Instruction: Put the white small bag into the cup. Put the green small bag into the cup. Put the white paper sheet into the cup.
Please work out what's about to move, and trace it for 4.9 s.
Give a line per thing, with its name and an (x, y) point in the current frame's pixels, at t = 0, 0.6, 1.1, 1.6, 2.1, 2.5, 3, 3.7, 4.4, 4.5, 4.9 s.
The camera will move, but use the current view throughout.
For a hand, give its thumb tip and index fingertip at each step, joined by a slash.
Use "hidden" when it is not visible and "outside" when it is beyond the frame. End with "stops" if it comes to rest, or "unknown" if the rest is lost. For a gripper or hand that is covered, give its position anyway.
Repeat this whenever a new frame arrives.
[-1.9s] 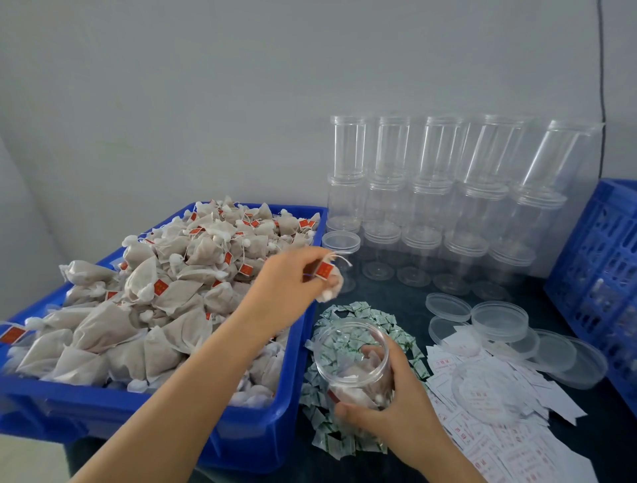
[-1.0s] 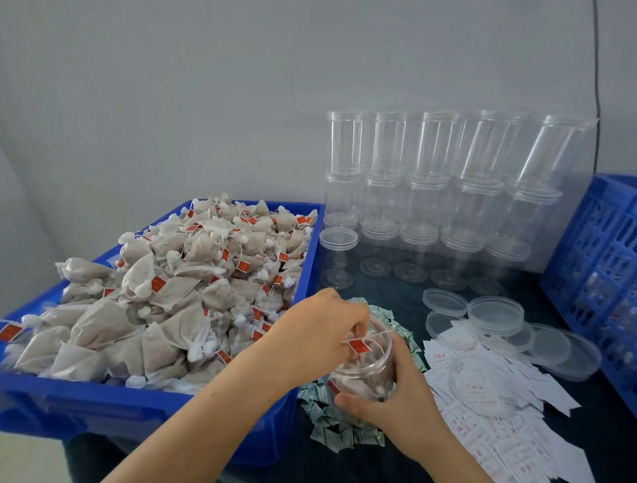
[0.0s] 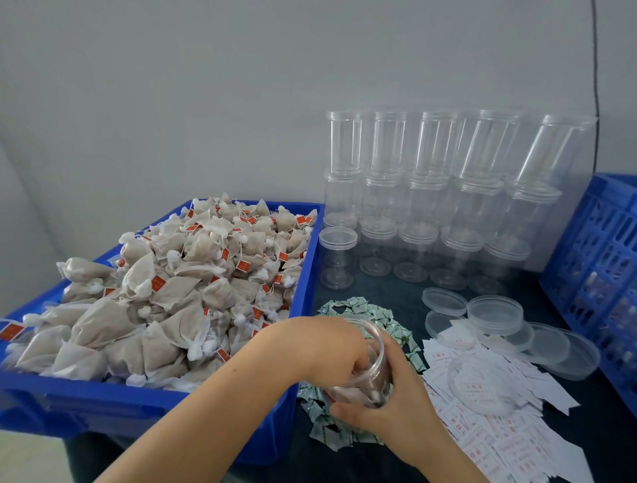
clear plastic jar: (362, 370) (352, 372) (402, 379) (435, 391) (437, 398) (438, 399) (441, 400) (453, 398) (606, 415) (608, 415) (608, 419)
white tea bag with red tag: (360, 364) (354, 369) (401, 380) (433, 389) (437, 395) (438, 395) (440, 399) (452, 398) (601, 417) (603, 418) (604, 423)
small green sachet: hidden hidden hidden hidden hidden (429, 343) (446, 381) (445, 377) (600, 394) (600, 394) (602, 401)
left hand: (340, 356)/(363, 367) (351, 325)/(373, 334) (355, 297)/(364, 293) (349, 346)/(353, 342) (361, 334)/(360, 333) (424, 329)/(418, 333) (444, 360)/(444, 366) (445, 322)/(440, 318) (482, 384)/(454, 354) (480, 384)/(454, 355) (463, 352)/(446, 332)
right hand: (329, 421)/(356, 327) (326, 412)/(356, 325) (381, 432)/(407, 337) (415, 442)/(443, 351) (420, 447)/(447, 354) (418, 440)/(446, 352) (416, 442)/(443, 357) (423, 444)/(462, 353) (571, 451)/outside (569, 450)/(635, 378) (571, 457)/(635, 384)

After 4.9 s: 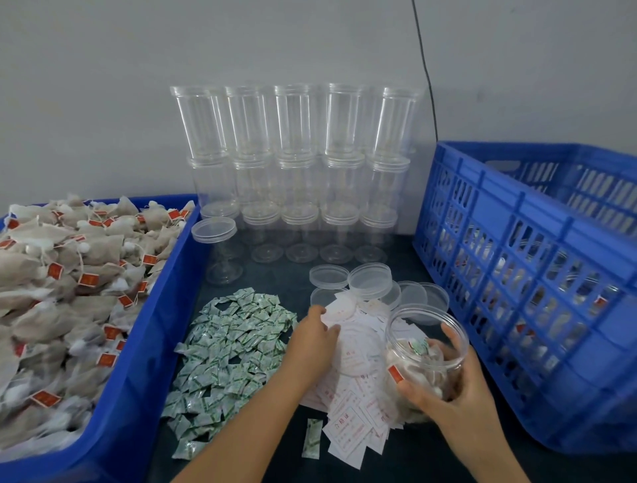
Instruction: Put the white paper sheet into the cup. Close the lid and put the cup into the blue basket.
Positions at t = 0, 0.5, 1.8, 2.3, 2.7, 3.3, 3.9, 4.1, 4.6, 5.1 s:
clear plastic jar: (423, 362) (426, 363) (427, 363) (420, 365) (406, 366) (404, 368) (395, 364) (387, 361) (392, 351) (443, 309)
white tea bag with red tag: (420, 365) (424, 367) (426, 367) (419, 369) (406, 370) hidden hidden hidden hidden hidden
small green sachet: (419, 347) (422, 348) (423, 348) (417, 349) (404, 351) hidden hidden hidden hidden hidden
white paper slip with red print: hidden hidden hidden (313, 302) (379, 306) (394, 355) (398, 357) (388, 352) (391, 343) hidden
clear round plastic lid: (356, 349) (357, 320) (361, 314) (361, 314) hidden hidden hidden hidden hidden hidden
left hand: (338, 323)/(325, 307) (330, 308)/(321, 304) (330, 313)/(327, 322) (305, 293)/(307, 296) (369, 297)/(368, 294) (396, 323)/(391, 314) (400, 404)/(363, 294) (398, 431)/(388, 327) (410, 406)/(388, 322) (464, 375)/(422, 271)
right hand: (397, 403)/(441, 325) (401, 405)/(451, 330) (402, 402)/(451, 330) (396, 408)/(441, 332) (374, 404)/(413, 326) (367, 405)/(401, 323) (367, 410)/(403, 323) (363, 412)/(395, 321) (382, 383)/(425, 281) (423, 314)/(401, 247)

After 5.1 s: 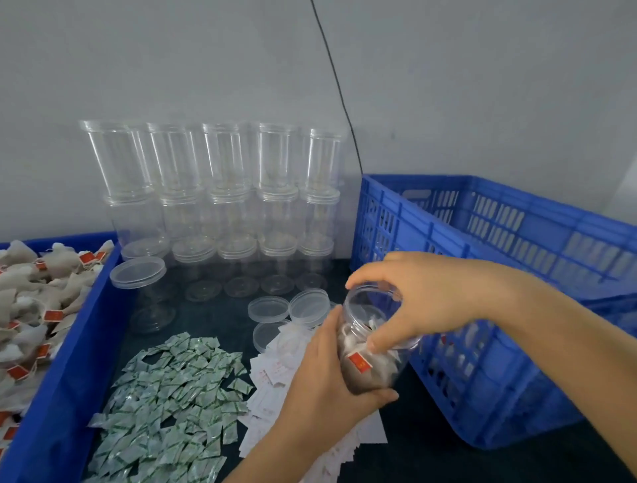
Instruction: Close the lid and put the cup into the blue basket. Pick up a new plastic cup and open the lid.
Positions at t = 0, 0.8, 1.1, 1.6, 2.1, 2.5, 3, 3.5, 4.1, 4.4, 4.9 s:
clear plastic jar: (376, 339) (488, 205) (440, 209) hidden hidden hidden hidden hidden hidden hidden hidden
clear plastic jar: (146, 300) (146, 300) (146, 300) (146, 300) (146, 300) (146, 300) (146, 300) (146, 304) (151, 296) (178, 316) (190, 359)
clear round plastic lid: (138, 272) (138, 272) (138, 272) (138, 272) (138, 272) (138, 272) (138, 272) (131, 272) (168, 267) (222, 306) (241, 349)
left hand: (400, 398)/(356, 303) (399, 308)/(387, 270) (394, 293)/(383, 257) (374, 277)/(368, 248) (369, 283)/(363, 257) (333, 285)/(328, 261) (239, 302)/(222, 281) (164, 342)/(157, 323) (174, 329)/(146, 299) (210, 380)/(189, 315) (184, 414)/(195, 344)
right hand: (359, 348)/(335, 283) (475, 192)/(487, 175) (420, 208)/(441, 185) unknown

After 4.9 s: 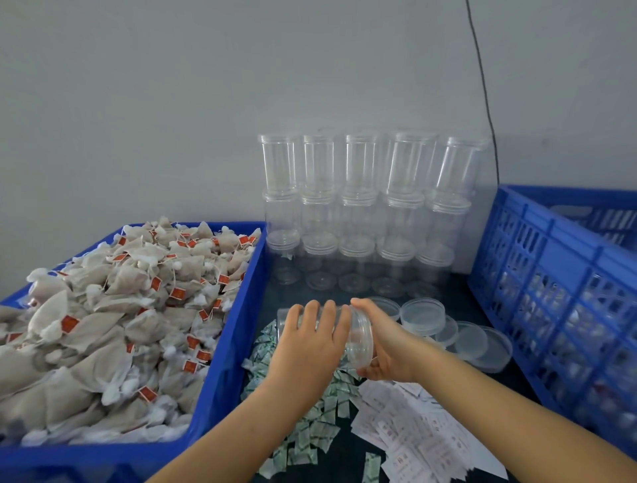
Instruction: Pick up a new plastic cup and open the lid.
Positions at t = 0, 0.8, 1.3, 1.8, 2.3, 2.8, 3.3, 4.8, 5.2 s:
clear plastic jar: (317, 335) (324, 347) (326, 358) (311, 339) (305, 341) (306, 344) (307, 348) (296, 331) (301, 331)
clear round plastic lid: (361, 337) (365, 347) (363, 352) (358, 341) (352, 341) (355, 343) (357, 348) (340, 301) (337, 298)
left hand: (313, 378)/(326, 322) (348, 380)/(334, 311) (353, 393)/(336, 314) (314, 383)/(326, 324) (314, 394)/(320, 330) (329, 400)/(324, 328) (316, 394)/(324, 333) (327, 352)/(272, 307) (330, 355)/(275, 306)
right hand: (348, 300)/(339, 341) (349, 313)/(347, 342) (367, 386)/(338, 329) (364, 294)/(359, 339) (344, 352)/(341, 316) (347, 348)/(364, 281) (345, 346)/(342, 336) (321, 307)/(353, 278) (323, 302)/(349, 273)

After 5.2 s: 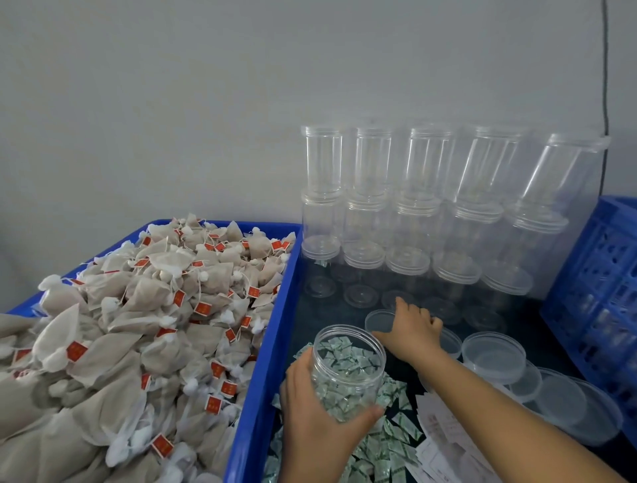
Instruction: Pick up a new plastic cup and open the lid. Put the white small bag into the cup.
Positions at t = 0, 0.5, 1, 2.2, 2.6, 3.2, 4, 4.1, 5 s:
clear plastic jar: (347, 372) (348, 376) (344, 423) (303, 458) (301, 459) (300, 465) (306, 463) (306, 463) (297, 469)
white tea bag with red tag: hidden hidden hidden hidden (218, 365) (291, 417) hidden hidden outside
left hand: (392, 422)/(319, 341) (372, 408)/(315, 338) (304, 442)/(327, 373) (191, 354)/(200, 356) (199, 339)/(213, 345) (286, 379)/(296, 395) (294, 422)/(308, 434) (296, 429)/(304, 441) (176, 373)/(192, 351)
right hand: (366, 326)/(397, 292) (354, 436)/(356, 333) (324, 475)/(350, 368) outside/(311, 391) outside/(308, 391) outside/(303, 386) outside/(299, 388) outside/(299, 389) outside/(301, 384)

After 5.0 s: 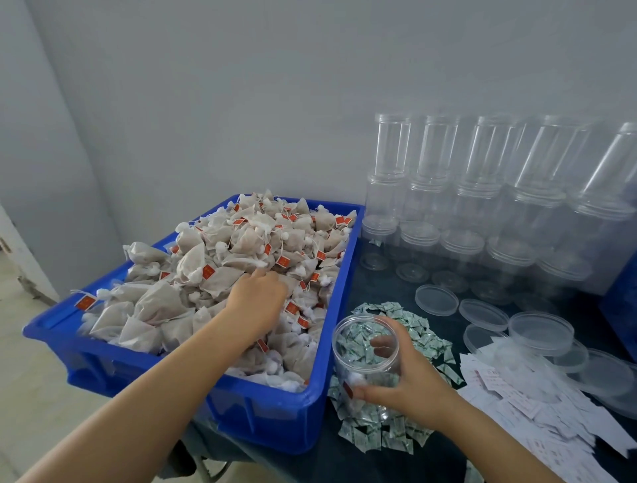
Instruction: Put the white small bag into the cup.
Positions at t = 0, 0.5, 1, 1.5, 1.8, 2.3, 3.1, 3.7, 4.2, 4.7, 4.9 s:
white tea bag with red tag: hidden hidden hidden (293, 278) (322, 280) (374, 323) hidden hidden hidden (363, 382) (363, 382)
left hand: (269, 300)/(279, 288) (256, 292)/(266, 278) (266, 283)/(273, 277) (294, 277)/(278, 282) (323, 274)/(311, 276) (368, 319)/(369, 314) (371, 341)/(375, 349) (368, 355)/(374, 360) (374, 338)/(382, 342) (245, 273)/(253, 261) (229, 276)/(233, 266)

